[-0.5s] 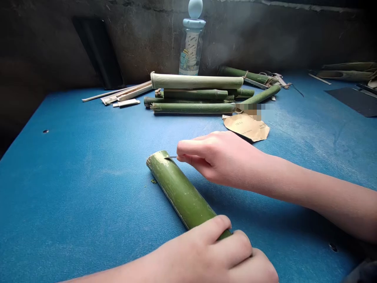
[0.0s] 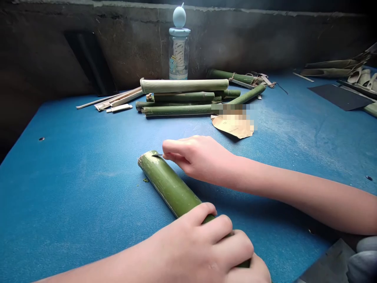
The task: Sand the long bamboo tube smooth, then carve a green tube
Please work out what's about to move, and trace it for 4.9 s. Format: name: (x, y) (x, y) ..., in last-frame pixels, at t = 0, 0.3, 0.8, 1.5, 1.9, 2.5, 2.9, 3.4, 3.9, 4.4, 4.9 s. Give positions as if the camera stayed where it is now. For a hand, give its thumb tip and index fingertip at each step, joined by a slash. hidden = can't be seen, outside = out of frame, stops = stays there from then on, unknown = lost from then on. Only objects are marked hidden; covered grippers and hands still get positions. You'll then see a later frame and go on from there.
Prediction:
small wooden-handled carving knife: (168, 156) (165, 149) (170, 155) (175, 134) (170, 149) (173, 139) (168, 149) (169, 133) (171, 150) (161, 150) (170, 150)
left hand: (243, 277)/(252, 265) (244, 276)/(254, 259) (243, 267)/(254, 259) (243, 272)/(253, 261) (241, 273)/(254, 261) (241, 268)/(254, 258) (241, 266)/(252, 258) (245, 275)/(257, 264) (243, 271)/(255, 260) (247, 279)/(256, 264) (241, 270)/(253, 261)
right hand: (167, 156)/(170, 161) (164, 147)/(166, 151) (167, 154)/(173, 158) (167, 137)/(172, 141) (166, 151)/(168, 155) (165, 143)/(169, 146) (166, 150)/(169, 155) (165, 135)/(168, 139) (172, 149)/(170, 157) (166, 146)/(164, 151) (169, 152)/(167, 158)

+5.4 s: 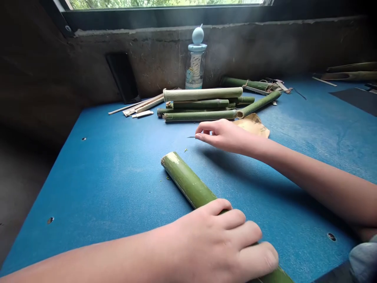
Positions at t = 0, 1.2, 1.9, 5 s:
thick green bamboo tube: (212, 209) (202, 209) (164, 188) (158, 187)
small wooden-handled carving knife: (201, 136) (238, 132) (247, 186) (265, 145)
piece of sandpaper with tan backing: (253, 125) (253, 125) (253, 125) (242, 134)
left hand: outside/(265, 254) (180, 238)/(174, 211) (139, 165)/(125, 185) (135, 164)/(120, 182)
right hand: (198, 135)/(198, 138) (234, 130)/(231, 135) (253, 188)/(253, 193) (257, 149)/(244, 146)

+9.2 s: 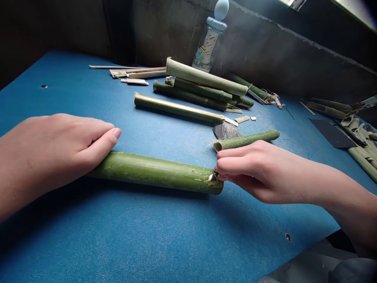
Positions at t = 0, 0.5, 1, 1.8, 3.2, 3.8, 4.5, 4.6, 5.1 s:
thick green bamboo tube: hidden hidden (149, 172) (154, 171) (125, 176) (124, 176) (128, 176) (129, 177) (127, 180)
small wooden-handled carving knife: (220, 173) (212, 173) (191, 172) (167, 165) (104, 160) (87, 153) (62, 145) (62, 145) (98, 130)
right hand: (227, 175)/(236, 185) (221, 173)/(227, 183) (208, 175)/(209, 184) (179, 167)/(188, 169) (111, 163)/(119, 165) (93, 156)/(98, 157) (74, 152)/(71, 152) (68, 150)/(64, 149) (89, 133)/(104, 135)

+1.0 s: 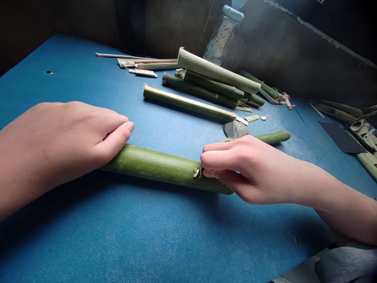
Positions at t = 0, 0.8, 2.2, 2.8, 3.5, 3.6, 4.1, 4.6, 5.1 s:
thick green bamboo tube: (158, 167) (164, 166) (139, 170) (138, 170) (141, 170) (142, 171) (141, 174) (150, 174) (177, 173)
small wooden-handled carving knife: (206, 170) (183, 161) (119, 152) (101, 143) (76, 133) (76, 133) (113, 119) (231, 133) (238, 123)
left hand: (129, 132)/(102, 142) (130, 129)/(103, 149) (58, 77)/(72, 90) (55, 76)/(62, 86) (58, 76)/(67, 89) (59, 76)/(69, 90) (49, 70)/(72, 91) (218, 227)/(221, 193) (267, 212)/(251, 205)
right hand: (223, 174)/(226, 183) (195, 164)/(207, 166) (126, 155)/(135, 158) (107, 147)/(113, 148) (87, 141)/(86, 141) (81, 139)/(78, 138) (104, 122)/(118, 126) (228, 139)/(223, 137) (242, 130)/(232, 124)

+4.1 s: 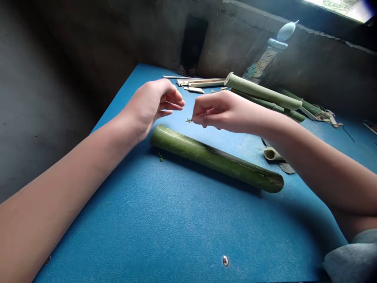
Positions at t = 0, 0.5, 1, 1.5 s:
thick green bamboo tube: (212, 159) (217, 160) (233, 164) (228, 184)
small wooden-handled carving knife: (199, 120) (278, 140) (284, 132) (268, 179)
left hand: (176, 91)/(180, 102) (274, 205)/(274, 183) (316, 209)/(297, 204) outside/(288, 267)
right hand: (194, 122)/(199, 125) (275, 144)/(269, 143) (288, 138)/(276, 133) (279, 186)/(264, 181)

